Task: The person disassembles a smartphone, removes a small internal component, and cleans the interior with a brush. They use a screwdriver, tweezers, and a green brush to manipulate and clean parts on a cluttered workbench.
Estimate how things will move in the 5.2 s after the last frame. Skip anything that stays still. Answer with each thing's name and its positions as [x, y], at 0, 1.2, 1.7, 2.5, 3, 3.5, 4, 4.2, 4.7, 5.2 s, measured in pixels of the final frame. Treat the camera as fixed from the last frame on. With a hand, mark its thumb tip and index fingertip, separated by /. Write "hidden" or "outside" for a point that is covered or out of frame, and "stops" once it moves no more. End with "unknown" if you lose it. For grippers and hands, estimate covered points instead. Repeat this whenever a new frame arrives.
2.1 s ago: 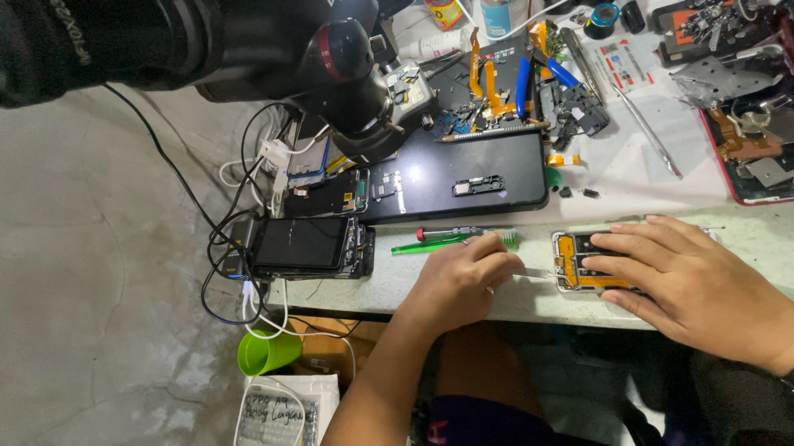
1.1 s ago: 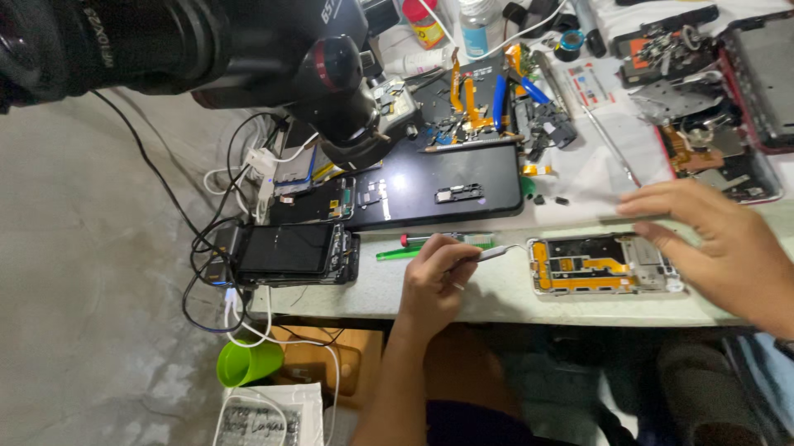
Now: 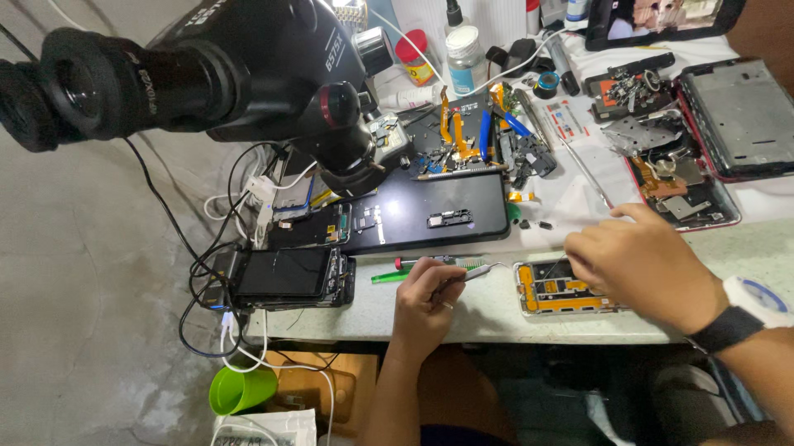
curved metal tweezers: [471, 274] [496, 288] [497, 286] [524, 247] [534, 249] [538, 255] stops
opened phone frame with orange flex cable: [583, 287] [582, 275] [578, 278] [566, 295] [570, 298] [564, 297] stops
left hand: [462, 284]/[462, 274] [479, 294]/[483, 285] [477, 294]/[484, 282] [509, 260]/[514, 245] [508, 261]/[519, 244] [518, 272]/[529, 254] [518, 268]/[526, 252] [520, 269]/[527, 252] [521, 271]/[529, 256] [528, 271]/[526, 268]
right hand: [570, 261]/[571, 252] [649, 242]/[651, 237] [610, 251]/[612, 235] [597, 277]/[598, 262] [598, 273]/[599, 258] [599, 276]/[600, 261] [605, 277]/[607, 266] [604, 277]/[606, 267] [598, 277]/[601, 265] [609, 281]/[603, 269]

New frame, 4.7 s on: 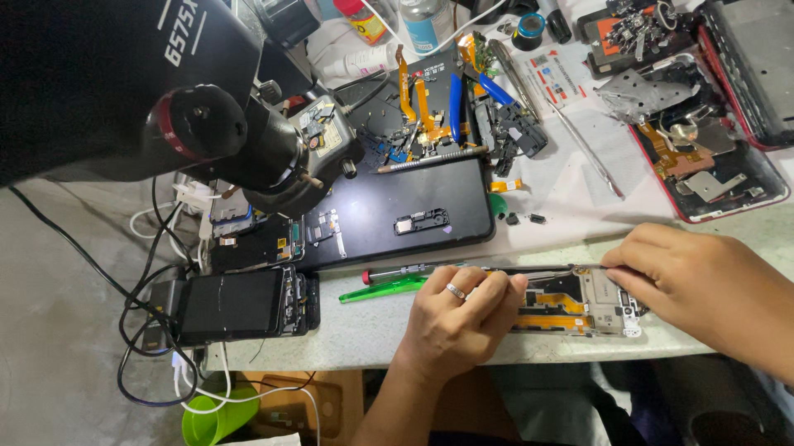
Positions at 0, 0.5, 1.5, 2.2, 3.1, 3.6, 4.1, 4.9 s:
curved metal tweezers: [533, 276] [534, 278] [533, 275] [530, 273] [509, 278] [561, 335] [493, 330] [501, 331]
left hand: [513, 294]/[522, 277] [522, 293]/[519, 291] [513, 298]/[519, 285] [509, 289]/[518, 272] [499, 284]/[495, 272] [549, 310]/[541, 313] [474, 316]/[476, 320] [516, 289]/[502, 283]
right hand: [608, 279]/[611, 262] [621, 283]/[613, 265] [624, 280]/[609, 264] [626, 280]/[602, 262] [619, 280]/[610, 255] [620, 290]/[623, 262] [623, 286]/[626, 260] [744, 104]/[753, 117]

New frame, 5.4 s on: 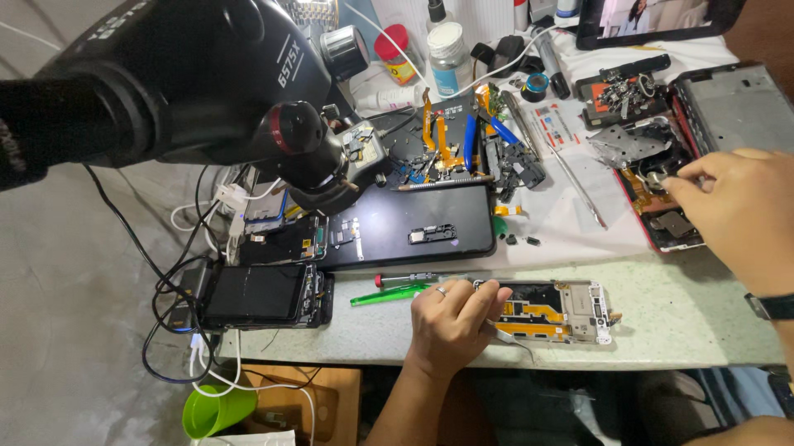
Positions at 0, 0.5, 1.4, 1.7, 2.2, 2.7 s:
curved metal tweezers: [501, 334] [501, 320] [529, 291] [526, 289] [527, 287] [515, 289]
left hand: [506, 288]/[494, 287] [493, 279]/[485, 286] [487, 298]/[482, 289] [491, 297]/[483, 282] [484, 287]/[476, 284] [389, 228]/[380, 228]
right hand: [666, 180]/[687, 181] [509, 337]/[512, 321] [573, 292]/[583, 299] [571, 282]/[572, 285] [572, 280]/[579, 288] [574, 273]/[579, 280]

